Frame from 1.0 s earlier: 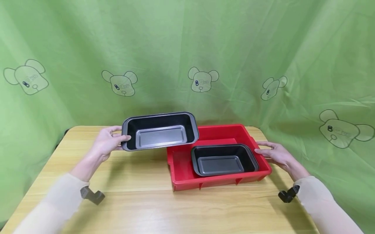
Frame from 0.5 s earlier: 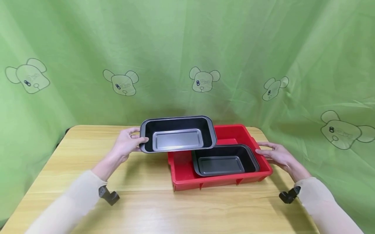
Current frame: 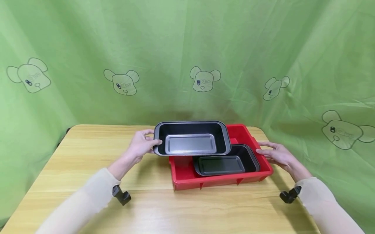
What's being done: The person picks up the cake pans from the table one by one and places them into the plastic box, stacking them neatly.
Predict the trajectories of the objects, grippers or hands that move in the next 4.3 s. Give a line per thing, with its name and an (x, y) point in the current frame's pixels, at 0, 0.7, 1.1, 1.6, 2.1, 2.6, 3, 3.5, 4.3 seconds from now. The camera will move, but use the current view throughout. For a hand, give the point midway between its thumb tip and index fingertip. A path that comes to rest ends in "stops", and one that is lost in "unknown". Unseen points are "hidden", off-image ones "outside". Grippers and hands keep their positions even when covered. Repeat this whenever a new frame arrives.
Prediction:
black rectangular cake pan: (192, 139) (210, 148) (216, 153) (219, 155) (223, 155) (225, 156) (225, 158) stops
left hand: (170, 138) (187, 143) (192, 145) (197, 148) (202, 148) (206, 149) (206, 153) (206, 154) (203, 154)

